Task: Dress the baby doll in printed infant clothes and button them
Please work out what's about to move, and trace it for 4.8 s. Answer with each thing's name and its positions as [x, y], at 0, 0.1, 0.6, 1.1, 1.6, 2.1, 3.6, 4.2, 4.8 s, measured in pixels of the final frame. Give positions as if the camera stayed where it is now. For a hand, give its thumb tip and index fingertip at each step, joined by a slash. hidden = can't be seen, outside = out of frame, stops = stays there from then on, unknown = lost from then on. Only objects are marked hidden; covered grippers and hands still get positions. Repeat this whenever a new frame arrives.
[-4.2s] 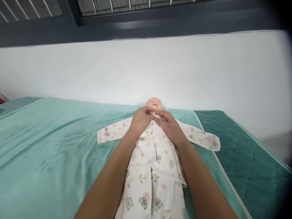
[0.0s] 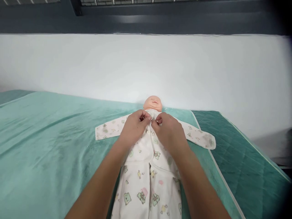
left hand: [151, 117]/[151, 120] [151, 116]/[151, 120] [153, 118]/[153, 120] [153, 119]/[154, 117] [153, 120]/[152, 116] [149, 120]/[149, 120] [155, 137]/[154, 137] [155, 137]/[153, 136] [157, 139]/[152, 135]
right hand: [157, 120]/[158, 123] [156, 120]/[157, 123] [157, 119]/[156, 120] [152, 125]/[153, 121] [156, 120]/[155, 120] [161, 121]/[162, 127] [156, 138]/[157, 136] [155, 142]/[155, 137] [154, 142]/[152, 139]

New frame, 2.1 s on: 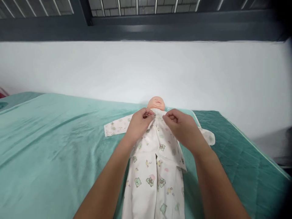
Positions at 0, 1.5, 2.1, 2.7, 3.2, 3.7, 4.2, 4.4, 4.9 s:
left hand: [155, 117]/[155, 117] [160, 131]/[160, 131] [160, 131]/[158, 131] [162, 133]/[158, 130] [160, 132]/[157, 129] [156, 132]/[157, 128] [152, 128]/[154, 126] [154, 129]/[156, 125] [155, 131]/[158, 129]
right hand: [165, 118]/[166, 123] [162, 132]/[161, 131] [160, 135]/[160, 132] [159, 136]/[157, 134] [161, 134]/[159, 130] [164, 134]/[161, 133] [162, 133]/[161, 133] [162, 133]/[161, 134] [162, 134]/[158, 134]

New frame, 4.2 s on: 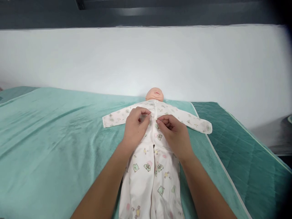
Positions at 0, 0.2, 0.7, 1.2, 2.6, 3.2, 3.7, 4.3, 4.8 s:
left hand: [149, 117]/[151, 115] [151, 118]/[153, 115] [152, 119]/[155, 118] [148, 122]/[155, 123] [154, 121]/[159, 118] [153, 116]/[156, 119] [149, 115]/[152, 126] [132, 149]/[136, 143] [119, 142]/[122, 136]
right hand: [159, 122]/[158, 122] [159, 122]/[158, 122] [159, 122]/[156, 123] [168, 119]/[164, 117] [160, 122]/[158, 111] [163, 120]/[158, 117] [165, 121]/[160, 123] [178, 172]/[175, 153] [189, 165]/[184, 152]

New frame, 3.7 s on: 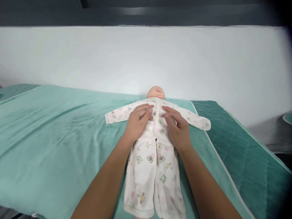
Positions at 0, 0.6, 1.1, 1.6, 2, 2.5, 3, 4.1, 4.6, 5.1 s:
left hand: [150, 111]/[153, 121] [134, 143]/[138, 137] [122, 137]/[124, 132] [106, 118]/[110, 111] [103, 121]/[107, 112] [109, 121]/[109, 114] stops
right hand: [166, 116]/[161, 118] [177, 164]/[174, 147] [188, 157]/[183, 146] [201, 133]/[203, 125] [202, 134]/[206, 126] [210, 139]/[207, 129] outside/[152, 216] outside/[162, 218] outside outside

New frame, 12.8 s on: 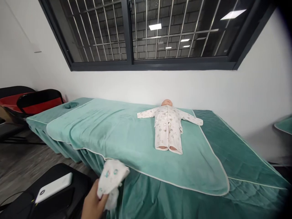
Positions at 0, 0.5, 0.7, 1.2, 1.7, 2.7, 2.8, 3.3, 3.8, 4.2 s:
white garment with teal prints: [112, 179] [157, 170] [160, 175] [190, 170] [208, 144] [219, 155] stops
left hand: [105, 189]/[104, 179] [157, 163]/[153, 154] [159, 155]/[159, 156] [184, 155]/[181, 143] [175, 148]/[176, 142] [152, 126]/[154, 126] [156, 115]/[158, 115] [166, 104]/[168, 103] stops

